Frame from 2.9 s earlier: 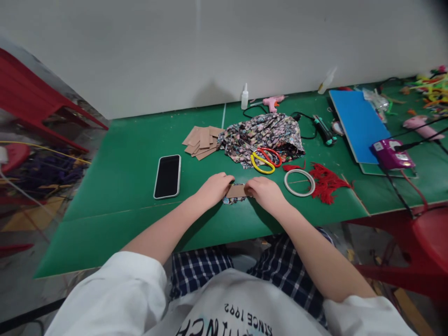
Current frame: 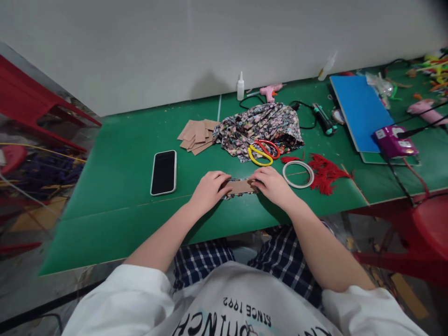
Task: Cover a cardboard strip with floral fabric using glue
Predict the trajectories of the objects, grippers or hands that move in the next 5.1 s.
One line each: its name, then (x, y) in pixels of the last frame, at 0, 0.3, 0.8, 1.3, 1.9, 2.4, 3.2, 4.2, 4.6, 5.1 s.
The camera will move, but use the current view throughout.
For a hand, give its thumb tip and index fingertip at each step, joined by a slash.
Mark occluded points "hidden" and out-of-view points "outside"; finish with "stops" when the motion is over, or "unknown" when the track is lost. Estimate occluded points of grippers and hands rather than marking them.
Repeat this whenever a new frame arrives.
brown cardboard strip: (239, 188) (241, 187) (240, 187) (240, 187) (238, 187) (236, 187) (238, 186) (239, 195) (239, 196) (244, 201)
small floral fabric piece: (238, 194) (240, 194) (238, 181) (238, 181) (238, 181) (232, 181) (234, 180) (236, 189) (236, 189) (240, 193)
left hand: (231, 187)/(232, 178) (236, 190)/(236, 183) (234, 194)/(236, 191) (234, 194)/(236, 190) (231, 197)/(234, 191) (251, 218)/(250, 201) (241, 205)/(241, 190) (250, 218)/(245, 200) (249, 218)/(248, 201) (248, 223)/(250, 211)
right hand: (253, 183)/(249, 182) (251, 185)/(249, 185) (252, 192)/(249, 189) (253, 191)/(250, 190) (252, 190)/(247, 186) (251, 191)/(246, 186) (251, 190)/(246, 188) (256, 187)/(256, 189) (256, 189)/(251, 185) (265, 205)/(259, 205)

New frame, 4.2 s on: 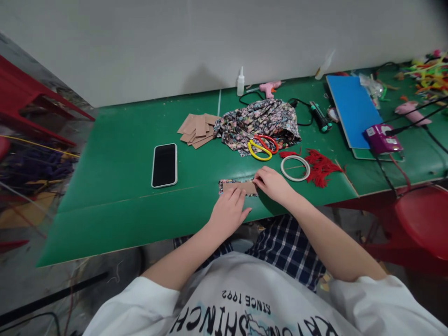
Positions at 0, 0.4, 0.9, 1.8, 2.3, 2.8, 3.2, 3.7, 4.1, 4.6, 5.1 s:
brown cardboard strip: (239, 188) (239, 188) (244, 192) (258, 199) (259, 200) (259, 200) (259, 200) (259, 200) (259, 201) (254, 207) (242, 200)
small floral fabric piece: (237, 181) (236, 182) (241, 185) (260, 189) (262, 190) (262, 190) (262, 191) (263, 193) (264, 194) (260, 199) (243, 188)
left hand: (250, 208)/(245, 191) (249, 208)/(248, 192) (249, 213)/(250, 202) (260, 220)/(263, 215) (260, 218)/(262, 215) (264, 223)/(261, 215) (264, 220)/(261, 215) (264, 219)/(262, 214) (264, 220)/(262, 215) (257, 231)/(265, 242) (234, 191)/(228, 177)
right hand: (256, 179)/(256, 182) (255, 181)/(251, 178) (264, 196)/(259, 196) (278, 220)/(267, 215) (273, 215)/(271, 214) (272, 214)/(270, 214) (274, 211)/(275, 208) (278, 222)/(272, 221) (268, 216)/(266, 222) (269, 218)/(272, 228) (261, 203)/(268, 210)

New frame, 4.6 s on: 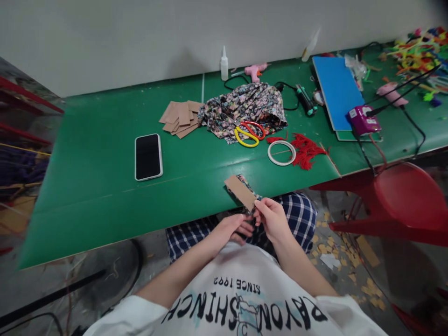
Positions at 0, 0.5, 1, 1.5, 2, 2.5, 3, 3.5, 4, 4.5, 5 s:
brown cardboard strip: (241, 192) (226, 186) (210, 177) (216, 175) (216, 173) (212, 173) (220, 174) (212, 173) (203, 175) stops
small floral fabric piece: (246, 184) (227, 174) (209, 170) (217, 168) (220, 175) (218, 172) (224, 171) (218, 172) (204, 182) (205, 170) (203, 169)
white glue bottle with yellow label: (225, 66) (225, 66) (225, 66) (225, 66) (225, 66) (225, 66) (222, 68) (200, 74) (233, 150) (230, 162) (245, 149)
left hand: (243, 214)/(252, 224) (218, 177)/(212, 164) (200, 176)/(195, 159) (216, 180)/(218, 177) (213, 179)/(216, 177) (213, 183)/(214, 175) (217, 178)/(213, 179) (215, 184)/(214, 175) (193, 178)/(195, 171) (216, 197)/(213, 183) (213, 195)/(214, 183)
right hand: (255, 201)/(259, 211) (245, 187)/(253, 194) (229, 159)/(233, 163) (227, 168)/(224, 171) (228, 171)/(225, 173) (225, 67)/(233, 58) (217, 66)/(226, 62) (194, 77)/(198, 74) (226, 153)/(231, 148) (231, 160)/(229, 159) (248, 148)/(240, 152)

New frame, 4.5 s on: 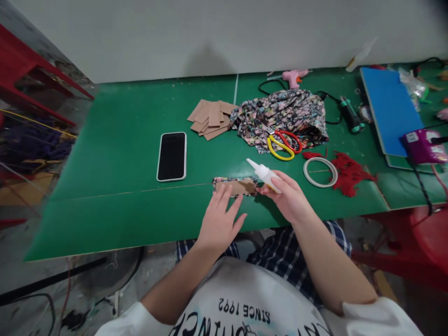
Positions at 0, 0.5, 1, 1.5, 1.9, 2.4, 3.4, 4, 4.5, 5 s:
brown cardboard strip: (236, 188) (235, 187) (236, 187) (236, 188) (231, 187) (231, 187) (238, 176) (237, 181) (238, 188) (242, 196)
white glue bottle with yellow label: (268, 177) (291, 165) (298, 167) (263, 176) (253, 187) (254, 191) (274, 173) (274, 166) (286, 168) (295, 170)
left hand: (243, 213)/(242, 196) (243, 212)/(246, 198) (267, 210)/(276, 199) (226, 209)/(230, 199) (244, 218)/(249, 207) (257, 220)/(259, 206) (236, 207)/(238, 191) (223, 181)/(222, 177) (216, 186)/(221, 181) (216, 196)/(222, 188)
right hand: (274, 176)/(268, 174) (299, 165)/(285, 169) (306, 170)/(290, 168) (266, 182)/(260, 176) (255, 189)/(248, 184) (254, 190)/(250, 188) (258, 182)/(263, 172) (254, 178)/(263, 171) (261, 183)/(271, 175) (271, 186)/(278, 177)

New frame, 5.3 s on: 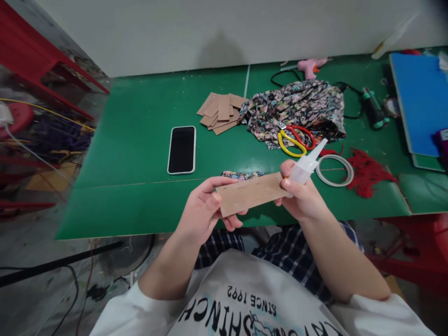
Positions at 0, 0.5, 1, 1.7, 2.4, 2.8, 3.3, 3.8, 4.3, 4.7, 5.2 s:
brown cardboard strip: (251, 193) (255, 190) (246, 190) (244, 186) (242, 186) (241, 183) (235, 187) (233, 205) (223, 197) (227, 197) (226, 206)
white glue bottle with yellow label: (304, 168) (312, 168) (301, 173) (297, 176) (293, 173) (294, 171) (285, 181) (291, 173) (281, 166) (287, 173) (292, 180)
left hand: (221, 193)/(233, 183) (229, 190)/(236, 182) (224, 198)/(234, 196) (235, 201)/(229, 185) (226, 183)/(227, 182) (224, 188)/(229, 184) (232, 203)/(217, 170) (214, 191)/(234, 174) (223, 175)/(225, 170) (219, 171)/(235, 165) (225, 174)/(246, 176)
right hand: (280, 182)/(286, 176) (284, 181)/(292, 174) (271, 184)/(282, 176) (266, 185)/(278, 178) (264, 180)/(277, 175) (267, 177)/(277, 172) (255, 192)/(266, 183) (297, 184)/(284, 161) (285, 170)/(282, 151) (282, 178)/(286, 166) (296, 173)/(291, 172)

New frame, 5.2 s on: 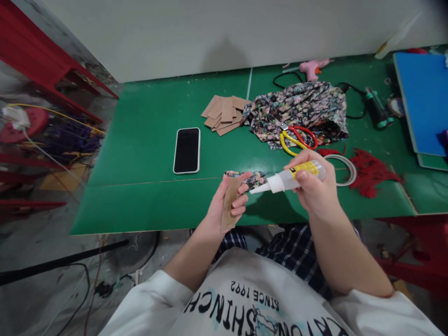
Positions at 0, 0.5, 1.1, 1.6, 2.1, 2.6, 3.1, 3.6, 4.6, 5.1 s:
brown cardboard strip: (230, 203) (237, 207) (246, 210) (242, 204) (247, 209) (237, 205) (237, 206) (237, 206) (254, 209) (254, 210)
white glue bottle with yellow label: (293, 177) (308, 178) (269, 195) (263, 219) (277, 194) (288, 161) (277, 169) (278, 166) (286, 182) (280, 184)
left hand: (228, 173)/(249, 175) (243, 182)/(248, 171) (238, 174)/(259, 174) (231, 169)/(252, 168) (238, 173)/(260, 173) (228, 171)/(247, 171) (230, 169)/(253, 175) (228, 167)/(249, 179) (246, 171)/(268, 184) (244, 170)/(268, 186)
right hand: (296, 170)/(291, 170) (328, 164)/(307, 169) (256, 209)/(263, 190) (250, 243)/(258, 216) (260, 196)/(272, 189) (275, 166)/(280, 147) (266, 178)/(263, 167) (264, 180)/(263, 149) (283, 182)/(271, 177) (271, 186)/(264, 180)

